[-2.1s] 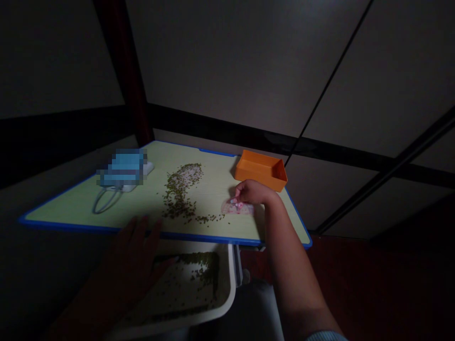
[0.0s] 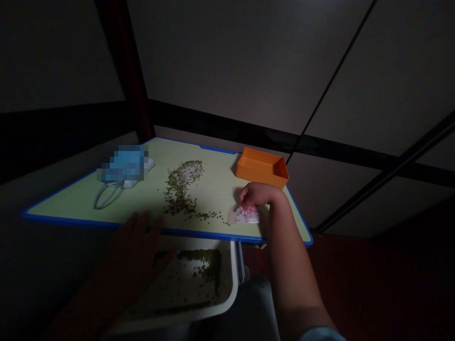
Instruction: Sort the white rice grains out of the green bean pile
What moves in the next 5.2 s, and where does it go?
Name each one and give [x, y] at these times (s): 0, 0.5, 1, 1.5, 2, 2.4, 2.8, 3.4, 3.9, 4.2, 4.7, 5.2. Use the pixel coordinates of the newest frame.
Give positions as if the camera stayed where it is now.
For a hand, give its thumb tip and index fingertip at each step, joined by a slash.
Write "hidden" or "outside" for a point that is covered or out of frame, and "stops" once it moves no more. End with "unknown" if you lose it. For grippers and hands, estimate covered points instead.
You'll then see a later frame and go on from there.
clear pink plastic protractor: [244, 215] [241, 220] [234, 223] [229, 226] [233, 205] [240, 210] [239, 217] [237, 222] [238, 217] stops
right hand: [241, 213]/[245, 209] [241, 218]/[245, 216] [233, 221]/[238, 220] [228, 226]/[234, 224] [234, 199]/[234, 201] [238, 205]/[237, 208] [234, 212]/[236, 213] [233, 219]/[237, 219] [235, 212]/[239, 213] [237, 209]/[243, 211] [240, 207]/[243, 210] [236, 211]/[239, 212]

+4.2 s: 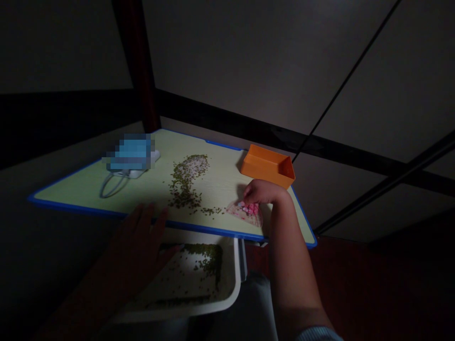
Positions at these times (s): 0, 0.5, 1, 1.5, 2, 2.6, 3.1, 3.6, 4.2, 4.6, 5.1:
right hand: [242, 206]/[247, 209] [245, 204]/[247, 207] [240, 207]/[244, 209] [238, 206]/[241, 208] [237, 207]/[240, 210] [242, 203]/[242, 207] [241, 203]/[240, 207] [238, 206]/[237, 209] stops

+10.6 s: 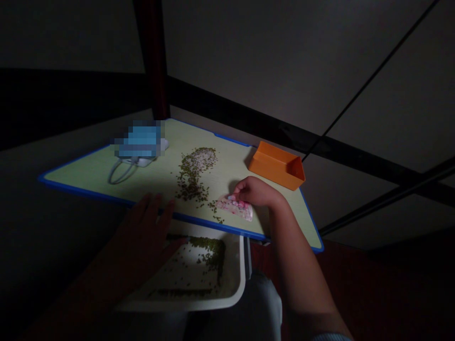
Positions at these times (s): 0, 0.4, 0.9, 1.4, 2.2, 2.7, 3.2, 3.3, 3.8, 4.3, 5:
clear pink plastic protractor: [235, 207] [234, 208] [232, 209] [232, 207] [230, 208] [226, 208] [224, 202] [222, 202] [221, 203] [220, 205] [215, 209]
right hand: [236, 199]/[235, 203] [232, 201]/[233, 205] [228, 201]/[231, 205] [229, 199]/[230, 204] [226, 202]/[227, 204] [223, 201]/[228, 202] [223, 194]/[227, 197] [221, 193]/[224, 196] [220, 195]/[221, 198] [217, 197]/[222, 200] [212, 199]/[219, 201]

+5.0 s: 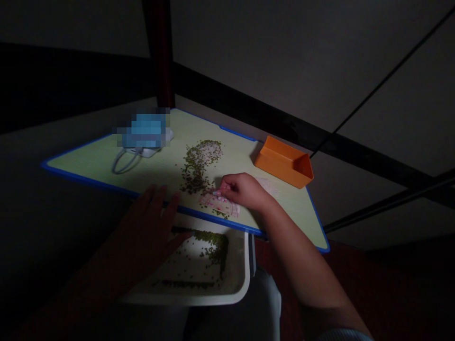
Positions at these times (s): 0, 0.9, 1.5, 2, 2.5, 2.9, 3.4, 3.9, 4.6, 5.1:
clear pink plastic protractor: [220, 204] [219, 207] [219, 207] [224, 207] [236, 209] [246, 214] [271, 200] [268, 210] [253, 200] [257, 195]
right hand: [217, 193]/[224, 196] [215, 200]/[222, 202] [216, 199]/[221, 200] [219, 200]/[223, 199] [240, 204]/[239, 207] [254, 203]/[252, 206] [289, 192]/[277, 199] [273, 208]/[269, 216] [251, 205]/[249, 202] [264, 198]/[260, 193]

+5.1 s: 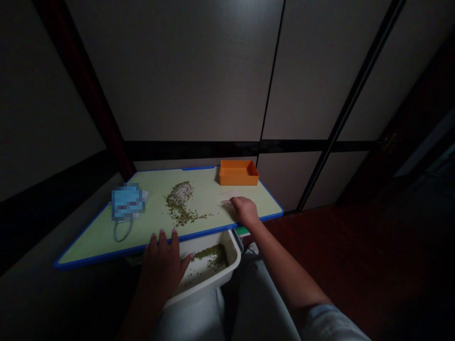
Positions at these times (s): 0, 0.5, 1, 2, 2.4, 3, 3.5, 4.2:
clear pink plastic protractor: [229, 204] [225, 212] [226, 215] [223, 215] [223, 216] [220, 216] stops
right hand: [233, 204]/[231, 202] [227, 213]/[227, 213] [227, 216]/[226, 215] [225, 218]/[223, 215] [230, 216]/[227, 215] [226, 218]/[223, 217] [231, 216]/[227, 216] [226, 220]/[222, 217]

